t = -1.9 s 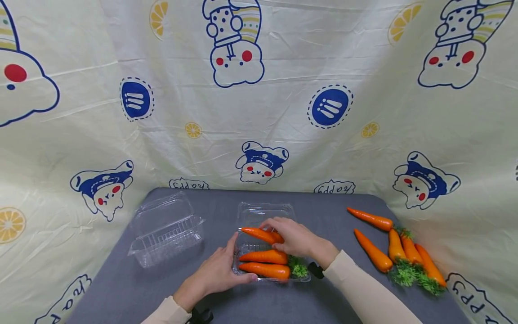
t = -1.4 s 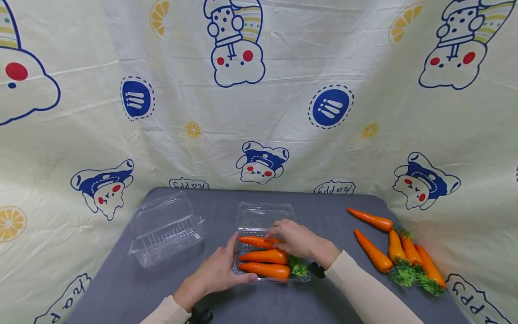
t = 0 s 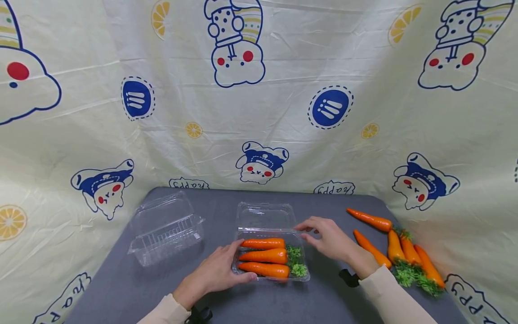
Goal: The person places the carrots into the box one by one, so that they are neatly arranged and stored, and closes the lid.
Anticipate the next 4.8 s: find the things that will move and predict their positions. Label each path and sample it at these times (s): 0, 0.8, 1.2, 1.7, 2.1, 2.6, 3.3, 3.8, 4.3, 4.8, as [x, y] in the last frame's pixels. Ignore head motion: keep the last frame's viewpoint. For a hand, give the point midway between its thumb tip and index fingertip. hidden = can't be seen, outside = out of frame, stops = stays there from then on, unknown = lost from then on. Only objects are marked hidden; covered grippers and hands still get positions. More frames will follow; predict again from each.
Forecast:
orange carrot with green leaves: [375, 252] [375, 252] [375, 252] [375, 252] [375, 252] [370, 245] [367, 246] [367, 245] [365, 242] [360, 240]
right hand: [306, 232] [331, 233] [340, 235] [356, 237] [362, 238] [365, 241] [367, 245] [367, 244] [366, 241] [361, 239]

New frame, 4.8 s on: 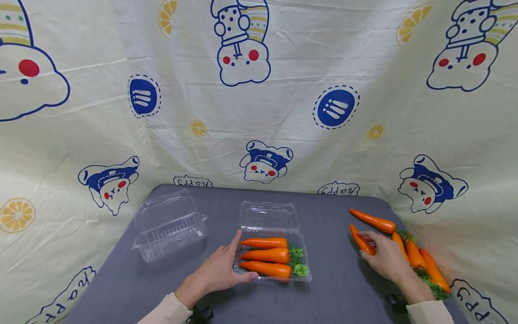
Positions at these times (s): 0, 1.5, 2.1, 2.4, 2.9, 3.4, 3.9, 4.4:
orange carrot with green leaves: [363, 242] [342, 237] [327, 235] [318, 233] [302, 231] [285, 231] [273, 230] [264, 243]
right hand: [365, 241] [344, 237] [329, 234] [322, 233] [306, 231] [291, 230] [278, 226] [269, 238]

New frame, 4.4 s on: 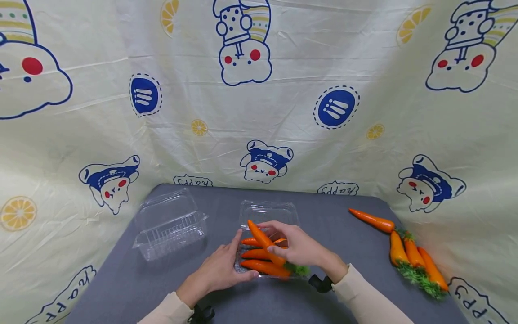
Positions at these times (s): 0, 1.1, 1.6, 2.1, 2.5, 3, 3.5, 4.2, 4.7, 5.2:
orange carrot with green leaves: [265, 242] [260, 259] [262, 262] [262, 263] [268, 263] stops
left hand: [259, 249] [259, 249] [259, 249] [259, 249] [259, 248] [259, 248] [259, 248] [252, 231] stops
right hand: [270, 237] [269, 259] [270, 260] [271, 255] [276, 242] [296, 230] [312, 236] [312, 241] [309, 240] [309, 238]

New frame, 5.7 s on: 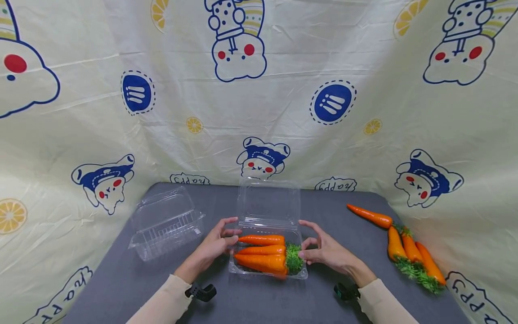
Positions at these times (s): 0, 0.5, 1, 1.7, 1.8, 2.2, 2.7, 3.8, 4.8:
clear plastic clamshell box: [269, 239] [269, 241] [268, 249] [268, 250] [268, 249] [269, 253] stops
left hand: [248, 227] [247, 228] [245, 231] [248, 238] [249, 238] [250, 240] [251, 244] [244, 254] [246, 261]
right hand: [308, 234] [307, 236] [308, 240] [309, 249] [309, 248] [312, 252] [314, 258] [311, 265] [310, 279]

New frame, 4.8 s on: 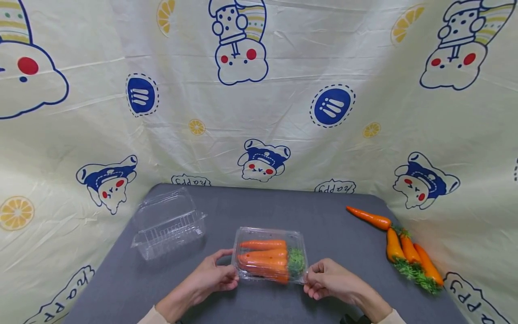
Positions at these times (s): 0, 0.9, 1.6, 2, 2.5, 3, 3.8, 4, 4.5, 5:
orange carrot with green leaves: [267, 245] [267, 244] [266, 243] [266, 243] [268, 240] [283, 224] [299, 209] [303, 206] [312, 196] [312, 193]
orange carrot with green leaves: [266, 265] [267, 262] [264, 260] [264, 260] [261, 254] [276, 235] [292, 216] [296, 212] [310, 202] [310, 199]
clear plastic clamshell box: [270, 256] [271, 254] [271, 253] [270, 252] [273, 247] [287, 230] [303, 214] [308, 210] [319, 203] [320, 200]
left hand: [247, 261] [247, 264] [248, 262] [248, 262] [250, 260] [250, 255] [239, 238] [238, 235] [227, 224] [206, 220]
right hand: [310, 279] [310, 277] [314, 252] [278, 267] [274, 264] [288, 242] [309, 222] [313, 218] [324, 206] [324, 204]

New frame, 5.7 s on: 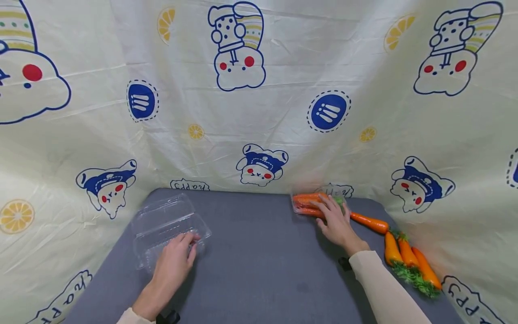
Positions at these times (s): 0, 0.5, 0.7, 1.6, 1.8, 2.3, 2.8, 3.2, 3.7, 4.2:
clear plastic clamshell box: [169, 233] [176, 236] [181, 235] [215, 238] [222, 240] [236, 243] [250, 243] [261, 248] [266, 255] [265, 254]
left hand: [208, 241] [216, 250] [221, 251] [249, 263] [256, 267] [268, 275] [255, 257] [248, 253] [252, 258] [253, 260]
right hand: [322, 209] [321, 212] [319, 213] [285, 234] [277, 239] [274, 248] [287, 257] [296, 260] [304, 262] [310, 253]

